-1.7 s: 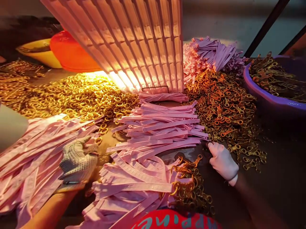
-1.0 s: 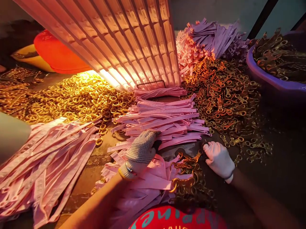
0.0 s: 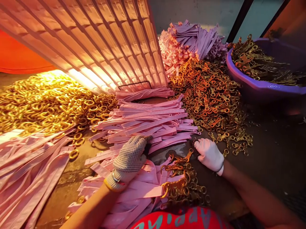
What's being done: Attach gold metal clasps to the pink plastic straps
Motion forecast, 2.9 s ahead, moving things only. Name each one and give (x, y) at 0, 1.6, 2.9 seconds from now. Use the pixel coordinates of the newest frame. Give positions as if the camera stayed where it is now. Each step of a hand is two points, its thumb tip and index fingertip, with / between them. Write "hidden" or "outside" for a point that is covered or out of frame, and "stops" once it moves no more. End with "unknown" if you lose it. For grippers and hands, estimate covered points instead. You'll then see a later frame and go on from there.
right hand: (203, 152)/(197, 148) (197, 145)/(190, 136) (185, 144)/(178, 136)

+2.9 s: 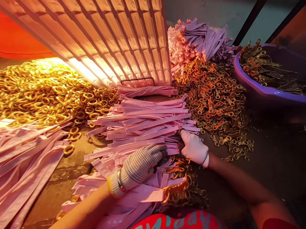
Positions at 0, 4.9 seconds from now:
left hand: (159, 157)/(168, 153) (117, 131)/(14, 113)
right hand: (186, 145)/(180, 137) (156, 143)/(150, 136)

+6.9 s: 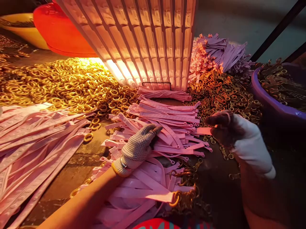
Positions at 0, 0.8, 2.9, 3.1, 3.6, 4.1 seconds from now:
small bunch of pink plastic straps: (198, 131) hidden (154, 194) (143, 189) (157, 195) (159, 186)
left hand: (149, 137)/(162, 126) (161, 154)/(162, 134) (173, 191)/(177, 188) (165, 170)/(174, 157) (167, 182)/(176, 180) (164, 171)/(174, 155)

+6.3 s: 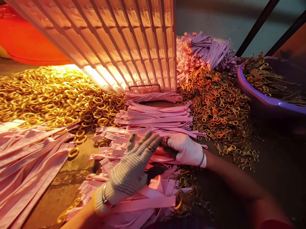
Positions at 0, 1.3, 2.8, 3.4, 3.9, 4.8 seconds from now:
right hand: (168, 151)/(165, 148) (182, 130)/(180, 120) (182, 130)/(179, 130) (174, 156)/(172, 156) (186, 133)/(181, 129) (182, 123)/(180, 121)

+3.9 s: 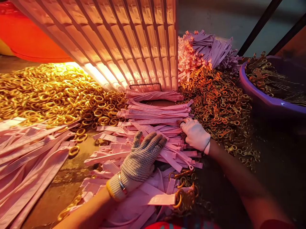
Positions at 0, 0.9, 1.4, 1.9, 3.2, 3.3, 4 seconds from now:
left hand: (150, 159)/(165, 140) (150, 158)/(166, 142) (153, 156)/(165, 146) stops
right hand: (187, 133)/(182, 128) (183, 122)/(182, 121) (193, 126)/(185, 120) (188, 130)/(183, 130) (191, 128)/(184, 126) (190, 129)/(184, 127) (189, 130)/(184, 127)

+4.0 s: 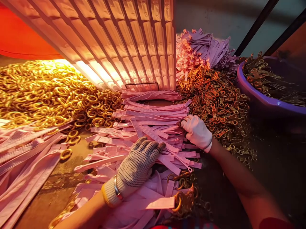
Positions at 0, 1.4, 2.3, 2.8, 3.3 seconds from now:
small bunch of pink plastic straps: hidden (185, 122) (136, 142) (112, 152) (111, 152)
left hand: (149, 160)/(164, 145) (155, 160)/(169, 139) (153, 160)/(169, 140) (158, 155)/(164, 146) (146, 143)/(153, 131)
right hand: (187, 131)/(182, 128) (207, 117)/(214, 113) unknown

